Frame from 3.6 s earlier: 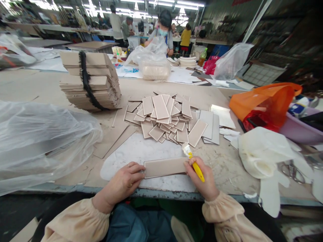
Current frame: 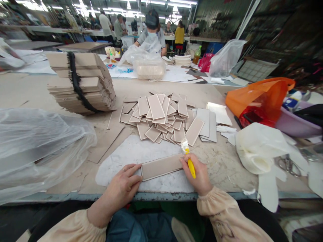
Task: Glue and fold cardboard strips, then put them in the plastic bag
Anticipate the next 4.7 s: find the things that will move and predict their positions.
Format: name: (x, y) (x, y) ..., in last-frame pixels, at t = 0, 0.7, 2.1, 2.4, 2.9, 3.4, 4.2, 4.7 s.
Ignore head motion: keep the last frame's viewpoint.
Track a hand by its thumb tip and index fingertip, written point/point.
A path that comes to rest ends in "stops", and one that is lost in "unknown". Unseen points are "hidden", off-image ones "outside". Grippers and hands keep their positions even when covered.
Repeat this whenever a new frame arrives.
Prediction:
yellow glue brush: (189, 160) (188, 159) (186, 160) (187, 159) (160, 170) (187, 159) (187, 161) (188, 162)
left hand: (139, 179)/(142, 181) (141, 179)/(140, 183) (142, 180)/(145, 176) stops
right hand: (183, 160)/(185, 163) (183, 161)/(184, 163) (182, 161)/(182, 162) (183, 162)/(182, 164) (151, 189)/(155, 177) (181, 169)/(184, 165) (183, 173)/(185, 168) (183, 173)/(185, 169)

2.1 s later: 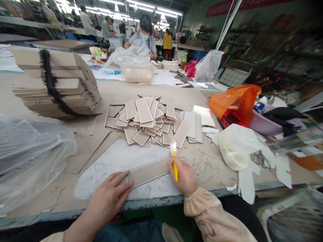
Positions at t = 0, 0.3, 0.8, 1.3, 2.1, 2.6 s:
yellow glue brush: (175, 163) (175, 162) (149, 175) (175, 161) (176, 163) (176, 164)
right hand: (171, 164)/(170, 165) (171, 165)/(170, 167) (139, 197)/(143, 183) (170, 172)/(172, 168) (172, 176)/(173, 171) (171, 177)/(173, 172)

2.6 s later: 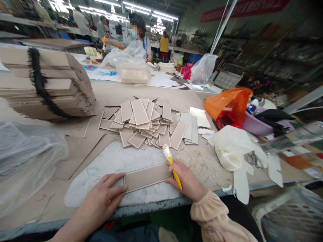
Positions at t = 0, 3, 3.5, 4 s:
yellow glue brush: (173, 167) hidden hidden (166, 177)

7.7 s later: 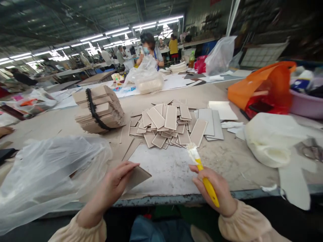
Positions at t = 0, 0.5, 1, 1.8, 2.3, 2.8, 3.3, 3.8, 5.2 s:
yellow glue brush: (203, 174) (216, 164) (199, 174) (176, 176) (173, 177) (198, 171) (198, 174) (177, 180) (216, 172)
grey dark-edged backing strip: (136, 177) (168, 171) (172, 178) stops
left hand: (132, 171)/(141, 167) (159, 168)/(161, 161) (150, 187)/(155, 183) (154, 191)/(158, 190) (155, 191)/(158, 191) (154, 191)/(159, 189) (155, 190)/(157, 192) stops
right hand: (196, 179)/(198, 181) (219, 160)/(211, 161) (198, 172)/(192, 172) (175, 173)/(177, 176) (171, 175)/(173, 180) (194, 168)/(196, 173) (193, 171)/(196, 177) (175, 178)/(177, 183) (210, 169)/(212, 173)

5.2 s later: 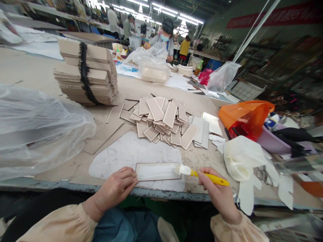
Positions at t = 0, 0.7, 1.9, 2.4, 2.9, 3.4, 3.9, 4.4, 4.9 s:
yellow glue brush: (201, 175) (168, 174) (180, 174) (189, 174) (204, 172) (200, 172) (201, 167) (193, 167) (197, 166)
plain beige cardboard strip: hidden hidden (103, 137) (103, 137) (103, 137) (106, 133) (105, 133) (159, 176) (166, 170)
left hand: (137, 181)/(138, 185) (136, 181)/(137, 185) (136, 182)/(137, 186) (135, 182)/(138, 184) (135, 181)/(135, 186) (99, 143)/(97, 142) (96, 142)/(95, 137) (144, 170)/(143, 174) (129, 168)/(133, 167)
right hand: (197, 172)/(197, 176) (167, 171)/(166, 177) (177, 170)/(177, 176) (187, 169)/(186, 175) (201, 170)/(201, 171) (199, 168)/(197, 170) (199, 167)/(196, 163) (185, 171)/(189, 174) (188, 167)/(194, 171)

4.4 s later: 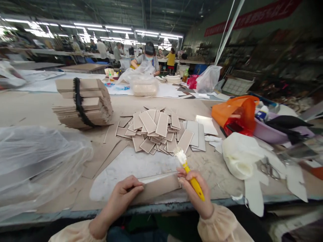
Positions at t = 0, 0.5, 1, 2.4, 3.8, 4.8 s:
yellow glue brush: (189, 174) (194, 172) (186, 173) (183, 174) stops
plain beige cardboard strip: (156, 189) (165, 181) (159, 183) stops
left hand: (142, 185)/(142, 189) (128, 186)/(132, 184) (131, 197)/(138, 197) stops
right hand: (182, 179)/(187, 181) (186, 175)/(192, 178) (179, 175)/(184, 178) (175, 176)/(181, 179) stops

